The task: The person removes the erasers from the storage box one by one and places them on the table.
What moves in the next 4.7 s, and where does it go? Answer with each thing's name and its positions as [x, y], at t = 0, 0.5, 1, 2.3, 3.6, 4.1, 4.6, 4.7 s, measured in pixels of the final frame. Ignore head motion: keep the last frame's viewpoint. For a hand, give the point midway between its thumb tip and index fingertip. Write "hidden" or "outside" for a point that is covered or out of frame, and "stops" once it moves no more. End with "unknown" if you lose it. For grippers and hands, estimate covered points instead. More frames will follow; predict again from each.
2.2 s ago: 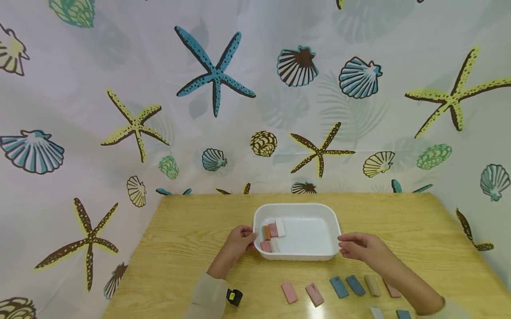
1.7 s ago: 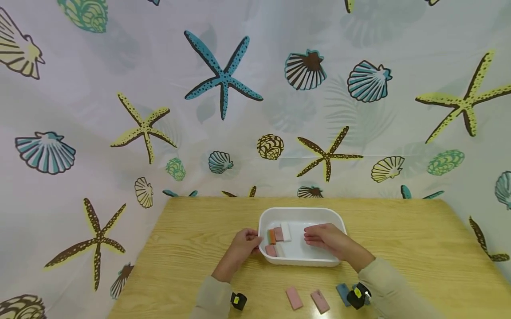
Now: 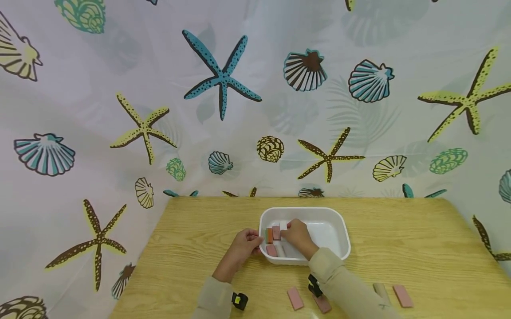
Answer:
white eraser: [283, 227] [282, 225] [283, 226] [318, 236] [367, 312] [365, 315] [362, 318] [362, 318]
right hand: [284, 227] [282, 225] [283, 226] [317, 234] [364, 306] unknown

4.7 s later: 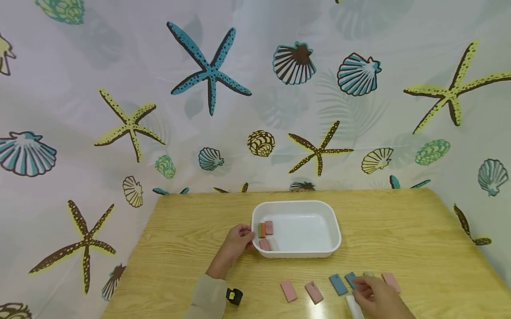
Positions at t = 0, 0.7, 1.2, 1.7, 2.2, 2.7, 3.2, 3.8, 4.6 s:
off-white eraser: [273, 244] [273, 244] [273, 244] [272, 243] [272, 243] [277, 234] [311, 226] [342, 240] [365, 290]
right hand: [347, 281] [302, 226] [280, 236] [272, 236] [271, 237] [275, 228] [309, 217] [341, 229] [360, 276]

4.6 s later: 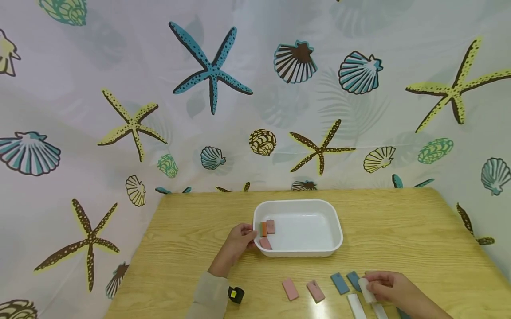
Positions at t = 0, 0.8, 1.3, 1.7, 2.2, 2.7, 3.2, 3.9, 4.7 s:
off-white eraser: [366, 290] [329, 309] [325, 307] stops
pink eraser: [271, 226] [271, 226] [271, 226] [271, 226] [271, 226] [270, 227] [270, 226] [277, 224] [312, 238]
right hand: [362, 275] [328, 298] [324, 282] [315, 232] [286, 220] [273, 220] [271, 222] [278, 218] [310, 228]

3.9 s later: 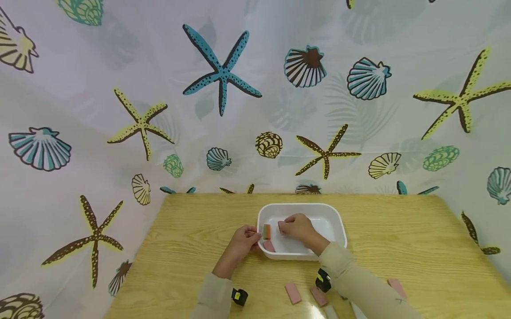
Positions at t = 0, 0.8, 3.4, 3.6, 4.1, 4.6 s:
pink eraser: [282, 227] [318, 241] outside stops
right hand: [282, 221] [315, 231] [290, 295] [293, 265] [282, 235] [269, 240]

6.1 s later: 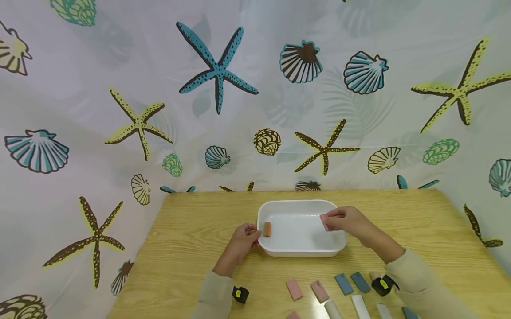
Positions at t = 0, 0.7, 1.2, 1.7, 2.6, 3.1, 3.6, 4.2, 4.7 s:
pink eraser: [327, 222] [340, 251] [320, 294] [305, 314] stops
right hand: [322, 214] [335, 240] [319, 285] [302, 305] [312, 256] [307, 230] [281, 223] [268, 226] [267, 226]

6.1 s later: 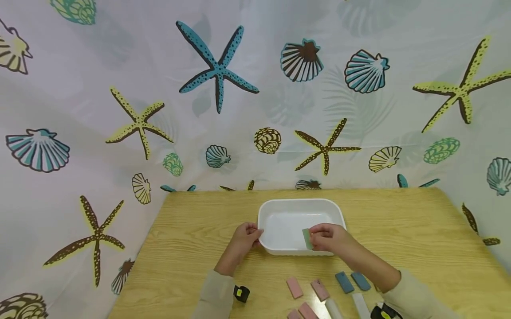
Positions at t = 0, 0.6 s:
orange and green eraser: [308, 238] [333, 280]
right hand: [308, 230] [332, 272]

